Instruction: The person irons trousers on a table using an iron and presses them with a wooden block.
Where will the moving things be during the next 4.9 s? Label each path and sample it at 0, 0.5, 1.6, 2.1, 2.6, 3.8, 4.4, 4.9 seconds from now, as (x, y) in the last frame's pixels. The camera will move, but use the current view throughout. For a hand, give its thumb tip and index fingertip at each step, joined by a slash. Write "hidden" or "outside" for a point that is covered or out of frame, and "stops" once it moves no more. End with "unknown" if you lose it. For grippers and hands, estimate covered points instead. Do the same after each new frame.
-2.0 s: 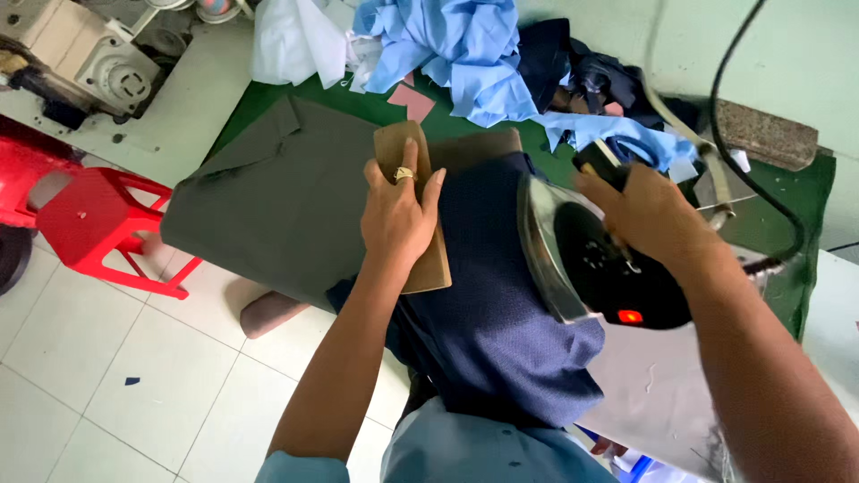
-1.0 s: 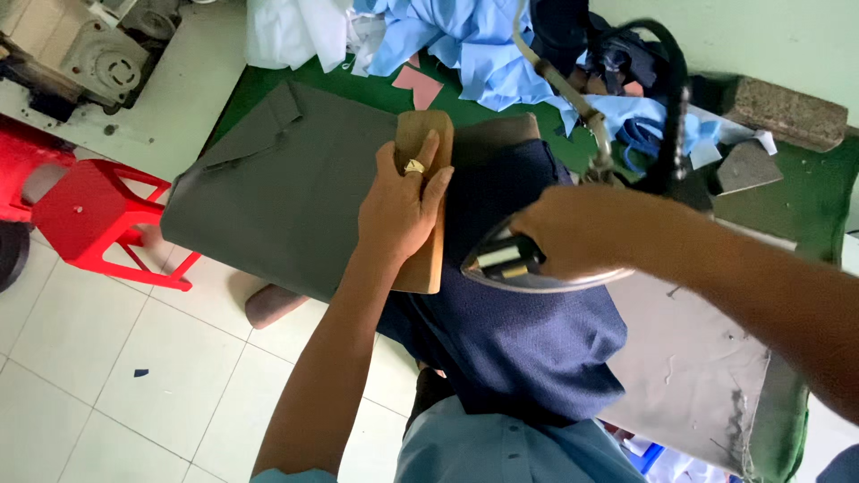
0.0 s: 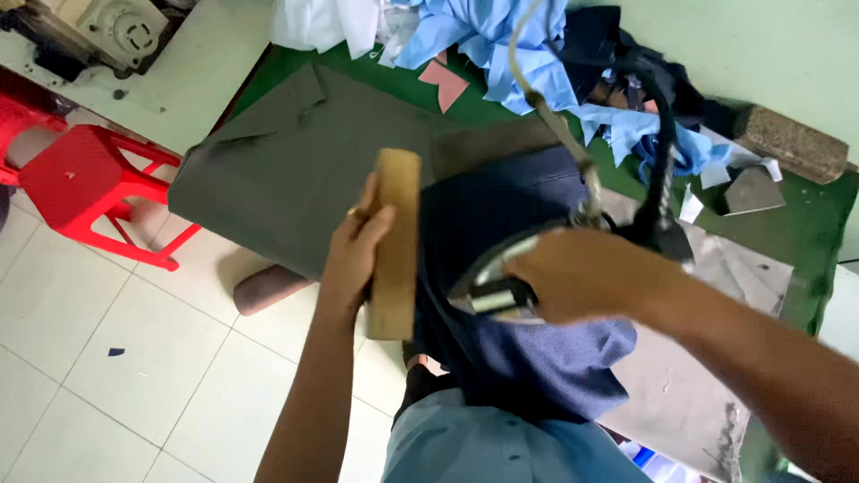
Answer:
black and silver steam iron: (544, 282) (707, 353) (758, 268) (740, 268) stops
wooden pressing block: (393, 244) (524, 198) (586, 267) (399, 162) (334, 190) stops
navy blue trousers: (517, 288) (517, 288) (517, 288) (517, 288) (513, 274) (489, 277) (515, 353) (485, 276)
left hand: (390, 204)/(372, 173) (551, 199)/(561, 153) (607, 296)/(633, 257) (424, 150)/(428, 103) (414, 173)/(401, 206) (473, 166)/(442, 165) (414, 294)/(382, 300) (421, 137)/(392, 129)
right hand: (527, 304)/(522, 295) (656, 341)/(649, 338) (726, 286)/(740, 297) (705, 346)/(714, 349) (607, 337)/(605, 351) (569, 149)/(585, 116) (712, 374)/(690, 366) (619, 177)/(643, 132)

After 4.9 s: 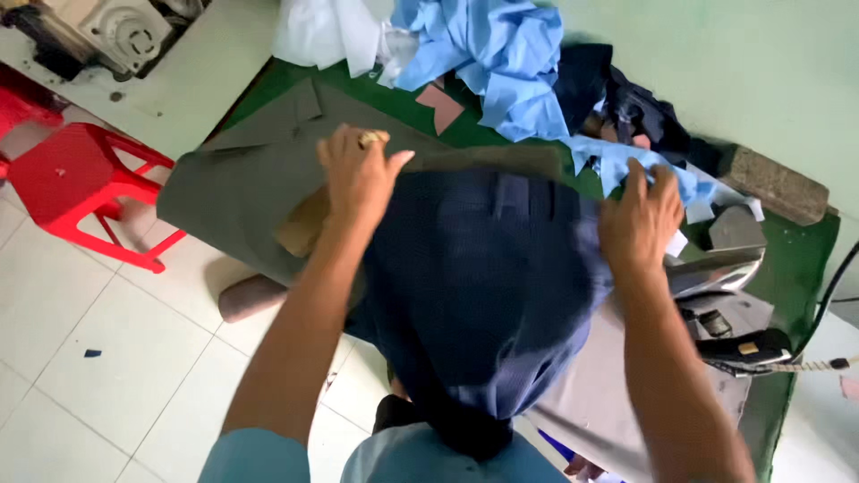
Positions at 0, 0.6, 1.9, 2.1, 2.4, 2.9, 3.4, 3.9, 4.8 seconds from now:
black and silver steam iron: (718, 309) (718, 309) (718, 309) (718, 309) (705, 291) (514, 251) (428, 231) (466, 313) (578, 231)
navy blue trousers: (470, 295) (489, 301) stops
left hand: (410, 154)/(381, 145) (541, 325)/(546, 265) (456, 222)/(442, 184) (452, 273)/(440, 242) (464, 294)/(448, 249) (507, 332)/(496, 289) (427, 236)/(429, 212) (390, 258)/(384, 229) (479, 183)/(458, 139)
right hand: (607, 204)/(632, 162) (599, 370)/(598, 345) (689, 338)/(762, 330) (706, 353)/(750, 350) (703, 270)/(712, 291) (492, 150)/(547, 175) (417, 161)/(479, 184) (514, 271)/(563, 278) (575, 134)/(610, 182)

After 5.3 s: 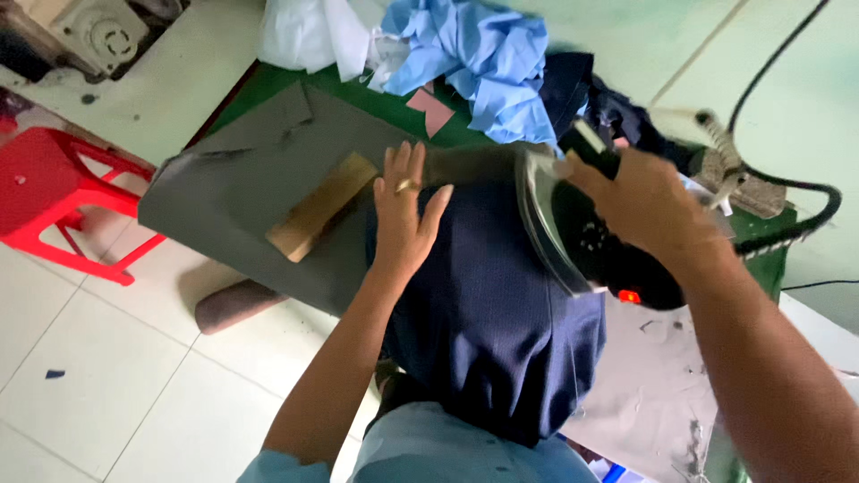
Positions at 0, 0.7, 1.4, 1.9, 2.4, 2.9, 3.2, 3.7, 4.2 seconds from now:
black and silver steam iron: (591, 235) (485, 189) (545, 276) (625, 331) (588, 249) (519, 225) (501, 202) (603, 324) (646, 365)
wooden pressing block: (322, 207) (322, 207) (322, 207) (322, 207) (322, 207) (327, 204) (328, 198) (509, 188) (500, 216)
left hand: (448, 188)/(418, 143) (536, 386)/(533, 326) (426, 308)/(419, 283) (443, 254)/(426, 220) (481, 227)/(456, 182) (344, 212)/(317, 184) (342, 197)/(316, 175) (535, 220)/(554, 160) (525, 238)/(542, 188)
right hand: (565, 158)/(606, 196) (414, 159)/(476, 166) (490, 255)/(537, 253) (596, 276)/(639, 302) (554, 170)/(594, 206) (462, 202)/(501, 199) (442, 168)/(482, 161) (542, 325)/(578, 308) (586, 337)/(614, 346)

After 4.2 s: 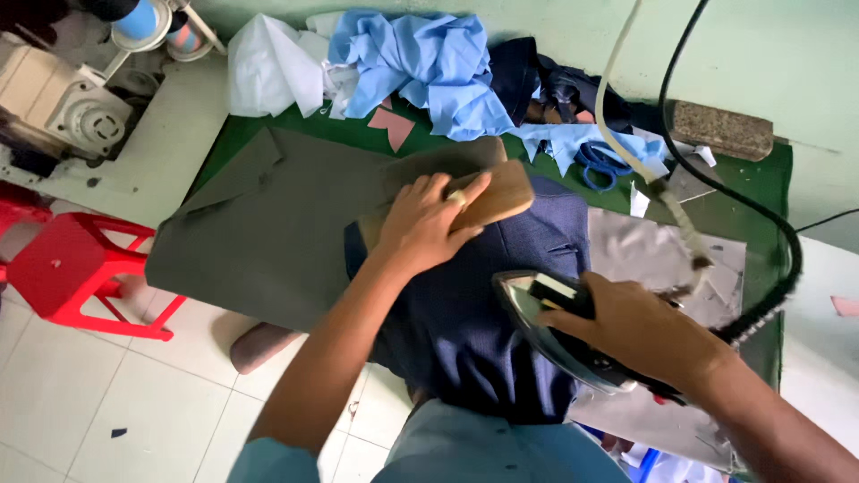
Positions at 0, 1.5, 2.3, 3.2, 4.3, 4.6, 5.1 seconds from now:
black and silver steam iron: (577, 333) (543, 269) (690, 260) (676, 258) stops
wooden pressing block: (450, 212) (375, 287) (501, 228) (315, 227) stops
navy blue trousers: (467, 298) (467, 298) (467, 298) (467, 298) (487, 367) (499, 325) (470, 299)
left hand: (480, 228)/(486, 176) (391, 283)/(351, 240) (529, 237)/(527, 187) (332, 234)/(324, 200) (373, 316)/(375, 312) (419, 261)/(414, 261) (429, 235)/(412, 207)
right hand: (540, 315)/(576, 318) (469, 262)/(516, 256) (684, 273)/(705, 265) (571, 240)/(574, 236) (606, 325)/(638, 339) (573, 223)/(594, 211) (504, 268)/(514, 227)

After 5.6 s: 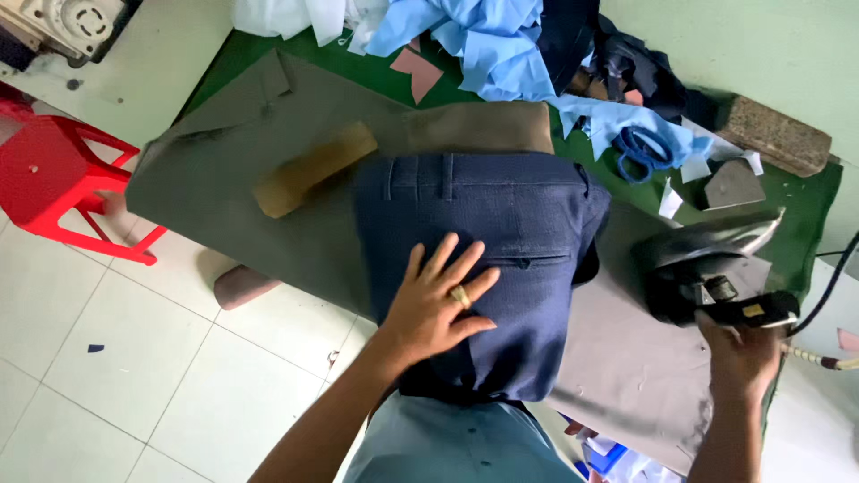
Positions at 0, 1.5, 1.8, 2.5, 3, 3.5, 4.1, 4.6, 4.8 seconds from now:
black and silver steam iron: (711, 275) (579, 244) (595, 316) (521, 206) (522, 196) (574, 330) (618, 376) (671, 352) (616, 298)
wooden pressing block: (315, 170) (315, 170) (315, 170) (315, 170) (314, 166) (488, 176) (482, 230) (445, 325) (432, 273)
left hand: (494, 326)/(497, 272) (471, 261)/(437, 206) (448, 169)/(431, 127) (413, 112)/(410, 126) (347, 170)/(337, 144) (545, 199)/(560, 154) (540, 253)/(552, 189) (502, 332)/(497, 274) (480, 263)/(460, 209)
right hand: (698, 316)/(732, 296) (536, 171)/(583, 218) (563, 253)/(603, 276) (493, 108)/(530, 148) (482, 91)/(532, 123) (520, 294)/(567, 278) (580, 342)/(618, 356) (662, 308)/(683, 330) (583, 234)/(614, 262)

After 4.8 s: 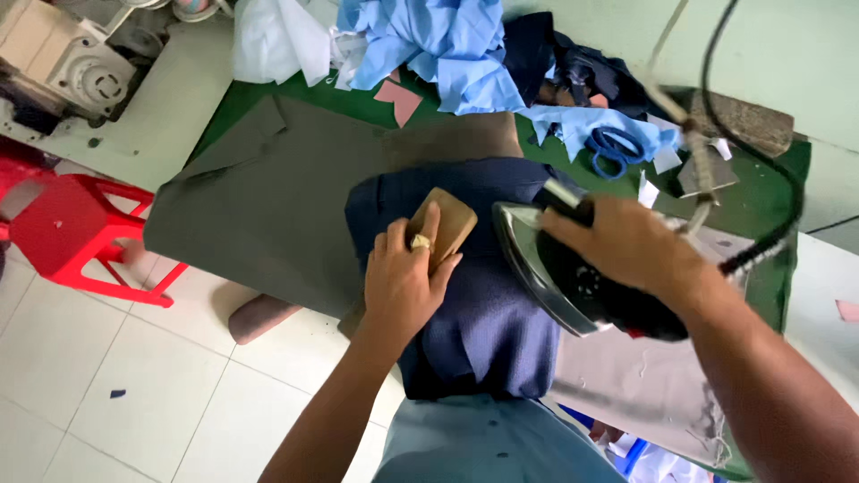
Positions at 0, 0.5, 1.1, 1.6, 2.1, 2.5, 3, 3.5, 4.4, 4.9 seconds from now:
black and silver steam iron: (580, 271) (601, 282) (479, 242) (503, 274) (652, 346) (686, 260) (686, 271) stops
wooden pressing block: (411, 264) (389, 280) (370, 342) (382, 304) (470, 232) (480, 268) (389, 288) (299, 203) (292, 206) (292, 206)
left hand: (457, 255)/(433, 207) (432, 269)/(400, 223) (367, 304)/(340, 280) (392, 277)/(367, 225) (525, 249)/(536, 194) (528, 295)/(551, 240) (420, 307)/(412, 259) (324, 206)/(321, 178) (490, 259)/(480, 250) (395, 293)/(389, 296)
right hand: (542, 216)/(576, 240) (584, 220)/(613, 258) (427, 228)/(463, 222) (448, 254)/(485, 261) (633, 314)/(659, 313) (689, 274)/(714, 277) (687, 290)/(705, 295) (534, 272)/(532, 271) (524, 255)/(525, 252) (572, 261)/(578, 269)

